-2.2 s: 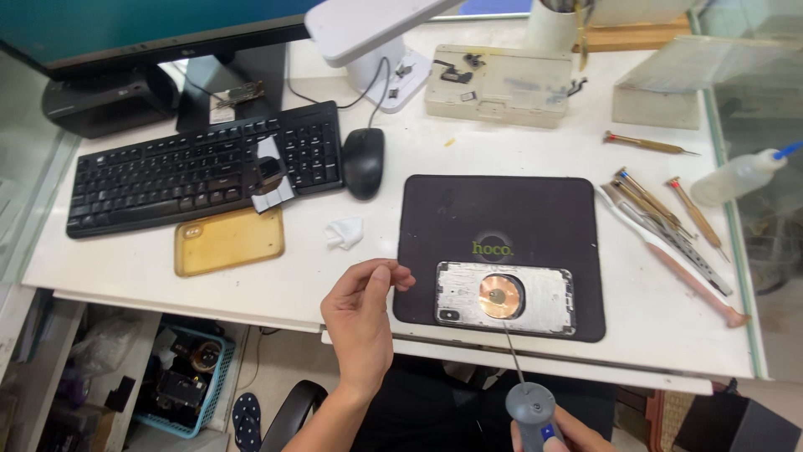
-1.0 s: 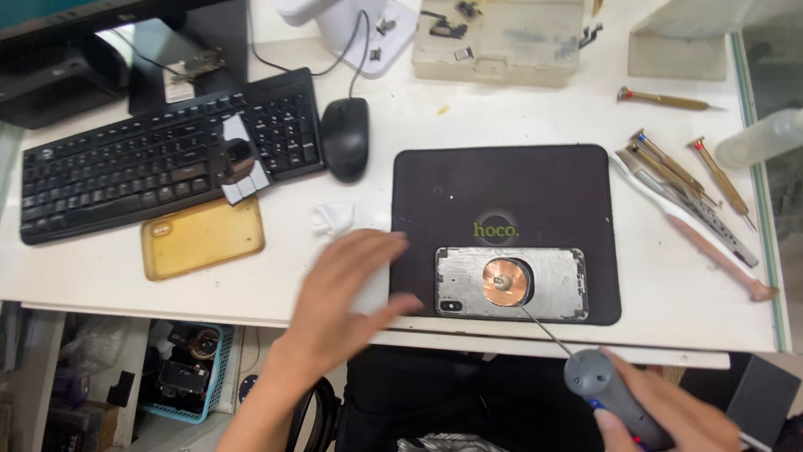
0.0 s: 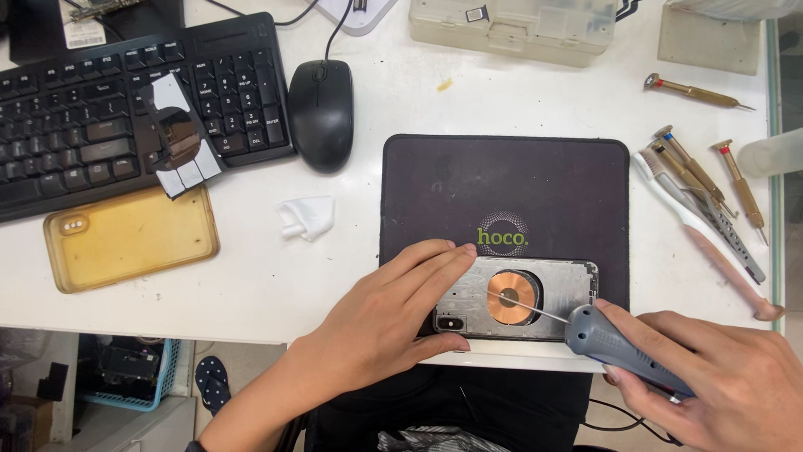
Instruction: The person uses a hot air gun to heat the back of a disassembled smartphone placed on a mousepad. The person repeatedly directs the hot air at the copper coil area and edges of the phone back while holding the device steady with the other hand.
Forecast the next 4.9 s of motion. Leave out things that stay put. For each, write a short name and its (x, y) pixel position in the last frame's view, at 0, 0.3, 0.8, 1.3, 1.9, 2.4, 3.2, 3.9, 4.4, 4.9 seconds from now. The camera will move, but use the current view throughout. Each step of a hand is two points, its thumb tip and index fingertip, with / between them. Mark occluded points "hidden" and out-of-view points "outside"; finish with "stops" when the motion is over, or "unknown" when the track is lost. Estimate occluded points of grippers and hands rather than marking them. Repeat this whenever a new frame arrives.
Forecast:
gray electric tool with thin metal rod: (615, 345) (614, 359) (603, 371) (591, 395) (574, 396) (565, 393) (562, 394) (560, 392) (578, 397) (656, 357)
right hand: (619, 377)/(603, 307) (627, 384)/(603, 321) (617, 404)/(595, 336) (596, 421)/(601, 357) (575, 421)/(587, 362) (566, 419)/(577, 359) (564, 417)/(575, 359) (559, 416)/(567, 353) (578, 420)/(586, 362) (646, 375)/(650, 309)

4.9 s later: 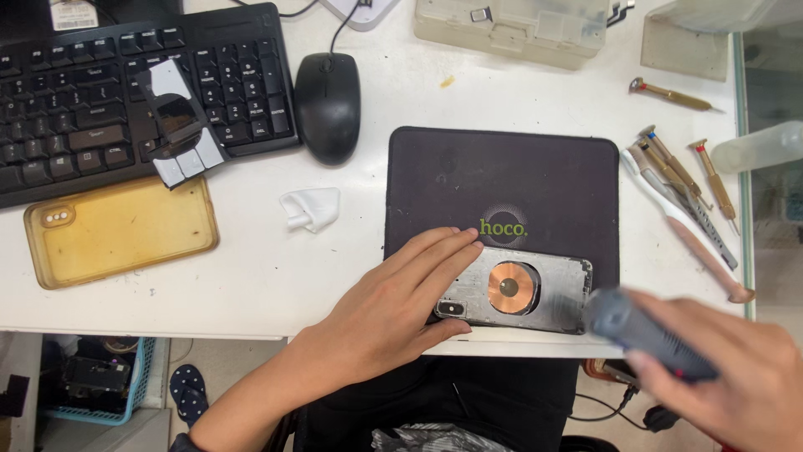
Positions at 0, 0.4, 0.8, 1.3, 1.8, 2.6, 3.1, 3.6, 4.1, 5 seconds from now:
gray electric tool with thin metal rod: (637, 331) (606, 273) (566, 338) (586, 247) (569, 247) (567, 251) (566, 255) (567, 254) (564, 259) (558, 267)
disassembled smartphone with copper coil: (513, 289) (515, 267) (491, 289) (471, 285) (470, 274) stops
left hand: (465, 335)/(474, 249) (443, 280)/(438, 224) (502, 380)/(463, 284) (460, 382)/(464, 301) (465, 362)/(435, 265) (462, 355)/(434, 268) stops
right hand: (629, 349)/(631, 288) (606, 295)/(601, 251) (566, 358)/(553, 306) (586, 272)/(578, 214) (570, 277)/(556, 217) (568, 283)/(550, 222) (568, 286)/(550, 227) (568, 285)/(549, 225) (565, 288)/(546, 230) (557, 296)/(540, 238)

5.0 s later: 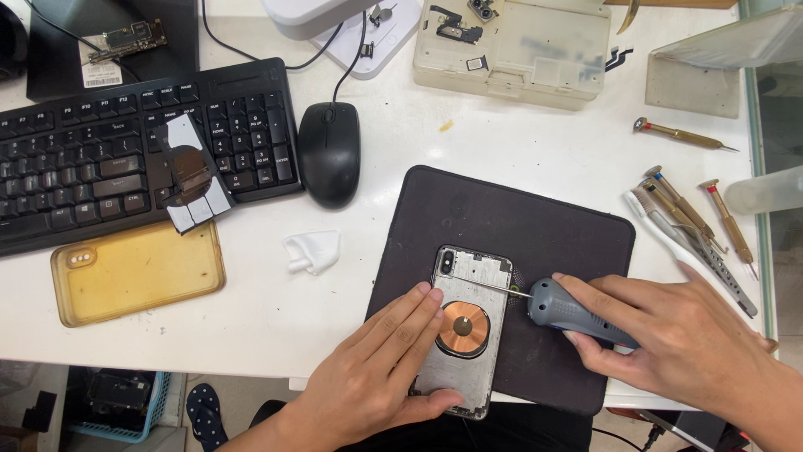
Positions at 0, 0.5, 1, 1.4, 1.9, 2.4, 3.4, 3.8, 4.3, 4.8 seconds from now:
gray electric tool with thin metal rod: (575, 313) (567, 317) (562, 325) (545, 336) (572, 386) (509, 411) (488, 384) (540, 378) (576, 385) (606, 388)
disassembled smartphone with copper coil: (463, 330) (462, 330) (463, 334) (460, 333) (460, 356) (480, 390) (480, 390) (480, 390) (485, 352) (513, 335)
left hand: (462, 401)/(437, 312) (461, 398)/(436, 311) (464, 399)/(437, 312) (463, 398)/(436, 310) (451, 392)/(451, 331) (470, 372)/(485, 374) (250, 265)/(265, 287) (306, 250)/(303, 225) (495, 366)/(440, 284) (492, 381)/(481, 302)
right hand: (573, 344)/(555, 280) (573, 349)/(553, 285) (564, 358)/(554, 291) (554, 370)/(553, 304) (566, 408)/(569, 345) (531, 430)/(498, 382) (511, 396)/(496, 367) (557, 391)/(530, 366) (591, 398)/(573, 366) (603, 400)/(611, 357)

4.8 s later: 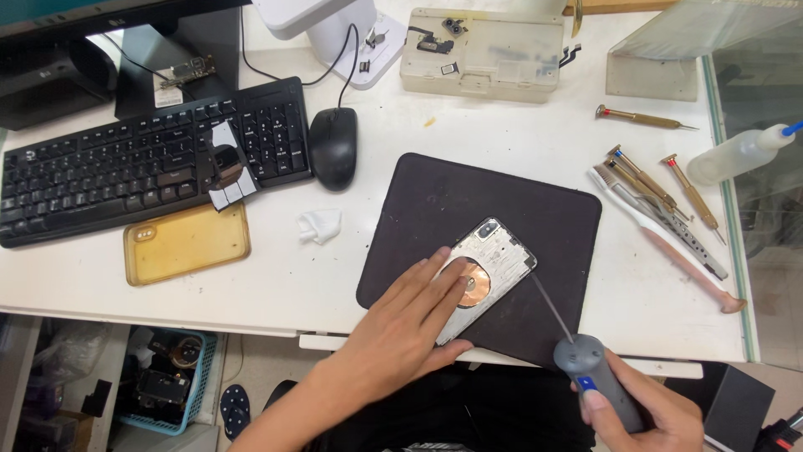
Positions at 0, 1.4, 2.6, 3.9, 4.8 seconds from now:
gray electric tool with thin metal rod: (595, 377) (620, 411) (615, 414) (610, 414) (617, 420)
left hand: (471, 351)/(459, 278) (464, 348)/(434, 286) stops
right hand: (592, 388)/(599, 347) (626, 438)/(630, 380) (628, 443)/(624, 383) (620, 441)/(620, 382) (621, 444)/(627, 389)

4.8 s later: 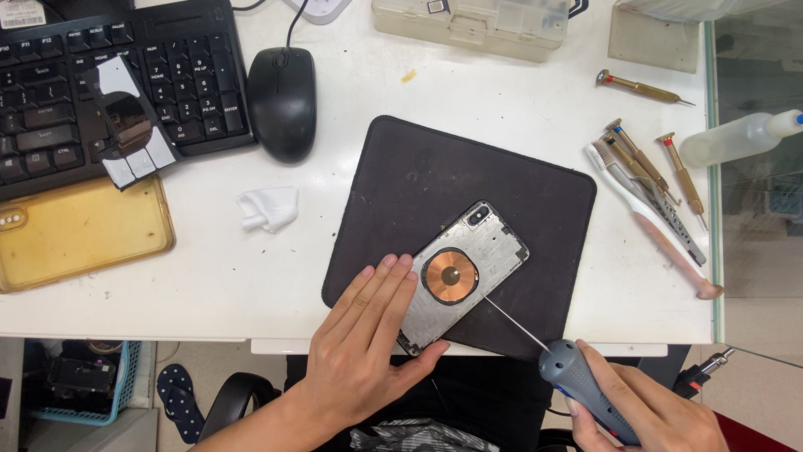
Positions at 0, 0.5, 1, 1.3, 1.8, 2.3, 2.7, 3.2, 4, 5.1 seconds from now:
gray electric tool with thin metal rod: (580, 383) (575, 389) (574, 389) (575, 389) (572, 384) (568, 388) stops
right hand: (582, 406)/(590, 354) (580, 413)/(587, 357) (578, 410)/(586, 355) (577, 408)/(584, 354) (576, 404)/(582, 351) (568, 408)/(577, 353) stops

